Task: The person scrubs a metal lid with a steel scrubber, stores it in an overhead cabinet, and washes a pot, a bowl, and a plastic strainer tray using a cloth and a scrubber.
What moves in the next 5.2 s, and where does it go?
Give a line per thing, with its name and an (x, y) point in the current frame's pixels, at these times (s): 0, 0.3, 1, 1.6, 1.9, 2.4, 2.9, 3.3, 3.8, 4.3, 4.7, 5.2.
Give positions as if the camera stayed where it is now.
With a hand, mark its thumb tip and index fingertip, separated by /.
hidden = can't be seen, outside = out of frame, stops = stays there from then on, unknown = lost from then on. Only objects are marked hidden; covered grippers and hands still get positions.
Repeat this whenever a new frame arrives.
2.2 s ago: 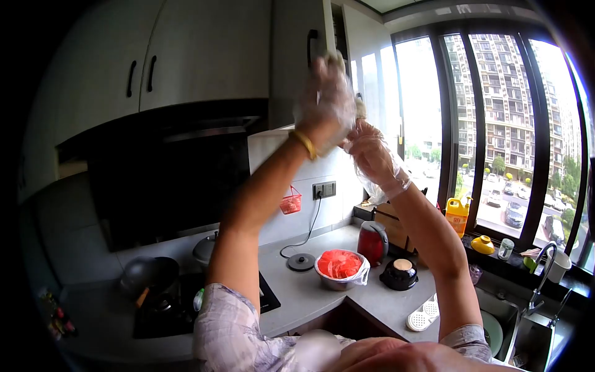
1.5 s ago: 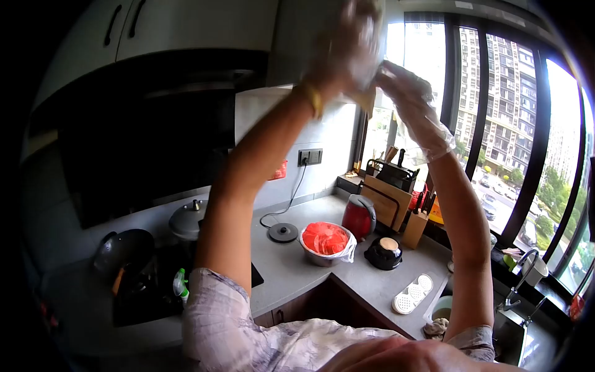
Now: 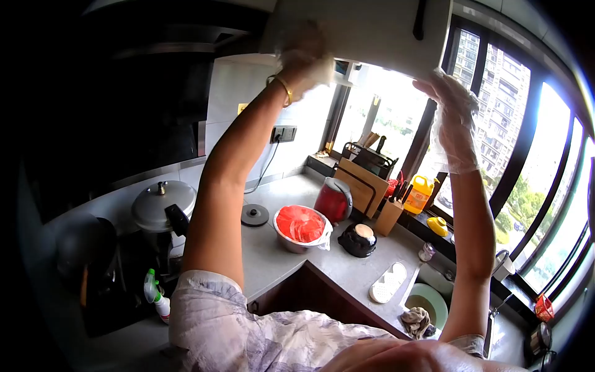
cream cleaning cloth: (314, 60) (396, 100) (388, 87) (288, 86) (329, 210) (311, 309) (344, 280) (361, 288) (351, 268) (351, 271) (354, 268) (359, 268)
gray cabinet door with black handle: (363, 30) (353, 28) (359, 5) (361, 29) hidden hidden hidden hidden hidden hidden hidden hidden
left hand: (327, 67)/(331, 55) (394, 62)/(393, 45) (400, 49)/(404, 35) (303, 48)/(306, 39) (324, 187)/(323, 183) (322, 291)/(324, 289) (365, 270)/(360, 265) (368, 290)/(370, 285) (365, 260)/(364, 256) (362, 264)/(357, 256) (370, 270)/(362, 265) (367, 254)/(362, 254)
right hand: (441, 80)/(424, 70) (435, 78)/(426, 71) (439, 81)/(427, 72) (434, 76)/(422, 67) (468, 110)/(447, 87) (474, 357)/(471, 360) outside outside outside outside outside outside

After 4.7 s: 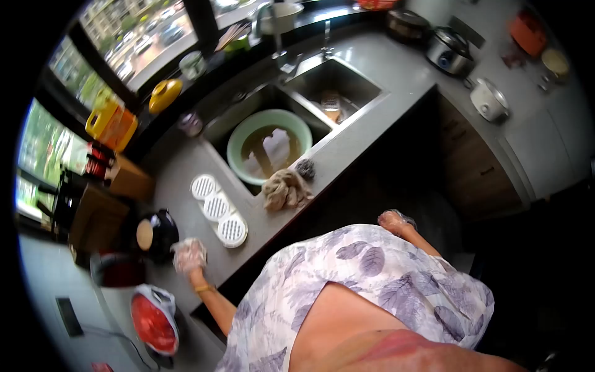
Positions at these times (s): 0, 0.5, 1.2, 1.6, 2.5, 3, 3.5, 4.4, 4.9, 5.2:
cream cleaning cloth: (191, 249) (192, 251) (189, 254) (189, 254) (189, 254) (189, 254) (189, 254) (189, 254) (183, 253) (155, 216)
black ceramic pot: (156, 235) (156, 235) (156, 235) (156, 235) (156, 234) (160, 231) (152, 224) (140, 242) (131, 263) (141, 263)
left hand: (197, 243)/(189, 247) (177, 255)/(177, 259) (254, 242)/(250, 243) (170, 275)/(173, 270) (164, 259)/(164, 261) (168, 258)/(166, 257) (136, 243)/(139, 245) (129, 251)/(124, 248) (111, 282)/(115, 273) (124, 272)/(137, 276)
right hand: (383, 224)/(383, 224) (382, 228)/(383, 230) (390, 208)/(390, 210) (296, 182)/(290, 180) (141, 219)/(148, 209) (148, 217)/(152, 208) (158, 195)/(158, 200) (165, 196)/(166, 189) (187, 253)/(181, 252) (163, 225)/(158, 217)

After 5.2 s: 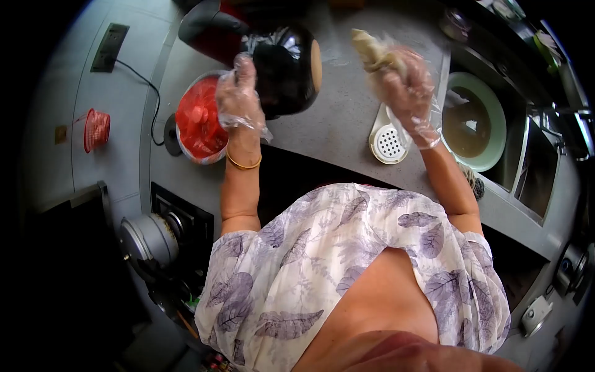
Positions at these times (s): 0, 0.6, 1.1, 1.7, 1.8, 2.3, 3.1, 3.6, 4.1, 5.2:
cream cleaning cloth: (377, 54) (399, 57) (457, 98) (427, 76) (424, 62) (366, 106) (366, 106) (366, 106) (366, 106) (347, 71)
black ceramic pot: (282, 71) (394, 115) (409, 75) (416, 118) (421, 118) (422, 97) (507, 292) (522, 297) (540, 247) (535, 247)
left hand: (243, 58)/(252, 75) (362, 91)/(353, 99) (378, 74)/(347, 50) (396, 145)/(375, 71) (394, 166)/(373, 76) (381, 91)/(367, 38) (502, 288)/(508, 291) (498, 309)/(504, 304) (528, 282)/(544, 268) (368, 86)/(365, 72)
right hand: (371, 73)/(376, 59) (393, 67)/(383, 44) (451, 103)/(446, 76) (425, 70)/(425, 49) (417, 81)/(424, 62) (378, 91)/(378, 89) (520, 306)/(505, 285) (507, 309)/(511, 304) (531, 267)/(530, 266) (531, 267)/(533, 263)

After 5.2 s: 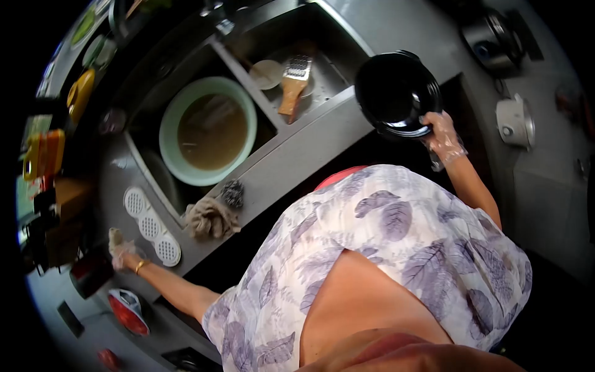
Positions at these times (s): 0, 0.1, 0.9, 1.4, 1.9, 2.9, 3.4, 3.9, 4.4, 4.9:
cream cleaning cloth: (117, 242) (107, 214) (427, 45) (414, 61) (420, 74) (420, 82) outside (392, 90) (407, 15) (338, 9)
black ceramic pot: (398, 95) (407, 92) (427, 54) (435, 63) (441, 55) (474, 67) (478, 88) (441, 32) (442, 35) (422, 17)
left hand: (131, 229)/(124, 223) (117, 209)/(109, 208) (428, 51)/(421, 40) (415, 71)/(426, 72) (428, 77)/(422, 71) (424, 88)/(427, 77) outside (401, 106)/(409, 94) (402, 13)/(405, 10) (341, 16)/(338, 6)
right hand: (426, 118)/(425, 109) (431, 114)/(429, 99) (441, 57)/(433, 39) (443, 56)/(429, 42) (449, 52)/(433, 39) (488, 81)/(482, 72) (491, 108)/(487, 96) (457, 52)/(453, 43) (459, 59)/(457, 52) (440, 37)/(437, 33)

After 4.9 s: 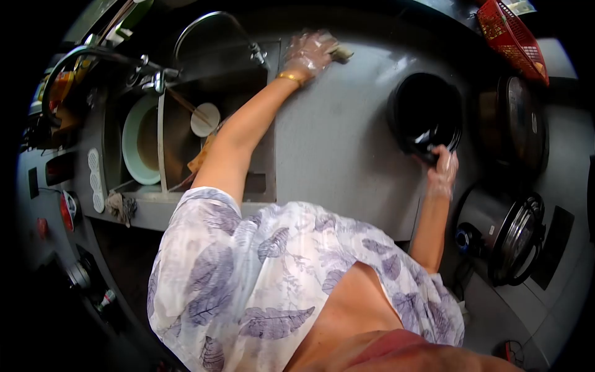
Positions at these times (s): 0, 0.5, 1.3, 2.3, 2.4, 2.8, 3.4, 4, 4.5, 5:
cream cleaning cloth: (335, 50) (270, 197) (149, 208) outside outside outside (352, 165) (302, 155) (385, 182) (319, 152)
black ceramic pot: (426, 116) (407, 75) (399, 77) stops
large white bowl: outside outside outside outside outside hidden (276, 156) (339, 236) (343, 248) (375, 218)
left hand: (330, 61)/(337, 46) (265, 213)/(276, 205) (150, 207)/(148, 205) outside outside outside (333, 205)/(336, 174) (296, 157)/(314, 152) (370, 177)/(396, 165) (337, 156)/(332, 143)
right hand: (435, 150)/(442, 140) (420, 103)/(427, 97) (475, 122)/(491, 117) outside outside unknown

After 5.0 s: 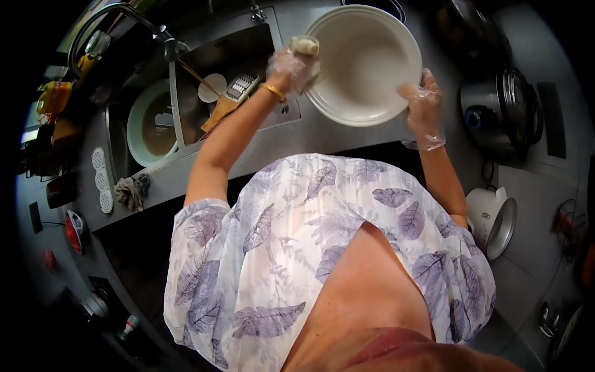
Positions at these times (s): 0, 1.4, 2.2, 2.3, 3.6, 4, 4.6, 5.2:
cream cleaning cloth: (306, 58) (364, 46) (359, 74) (384, 94) (354, 87) (291, 107) (350, 104) (363, 43)
large white bowl: (362, 66) (359, 89) (351, 89) (358, 87) (371, 97) (378, 98) (372, 81) (380, 78)
left hand: (321, 54)/(315, 51) (357, 50)/(362, 42) (374, 84)/(368, 65) (377, 101)/(381, 82) (347, 84)/(356, 84) (292, 110)/(283, 98) (370, 135)/(373, 124) (351, 37)/(357, 22)
right hand: (404, 84)/(406, 77) (395, 68)/(392, 58) (382, 65)/(382, 54) (386, 64)/(386, 52) (408, 95)/(408, 89) (411, 109)/(409, 109) (384, 109)/(381, 111) (398, 116)/(393, 116)

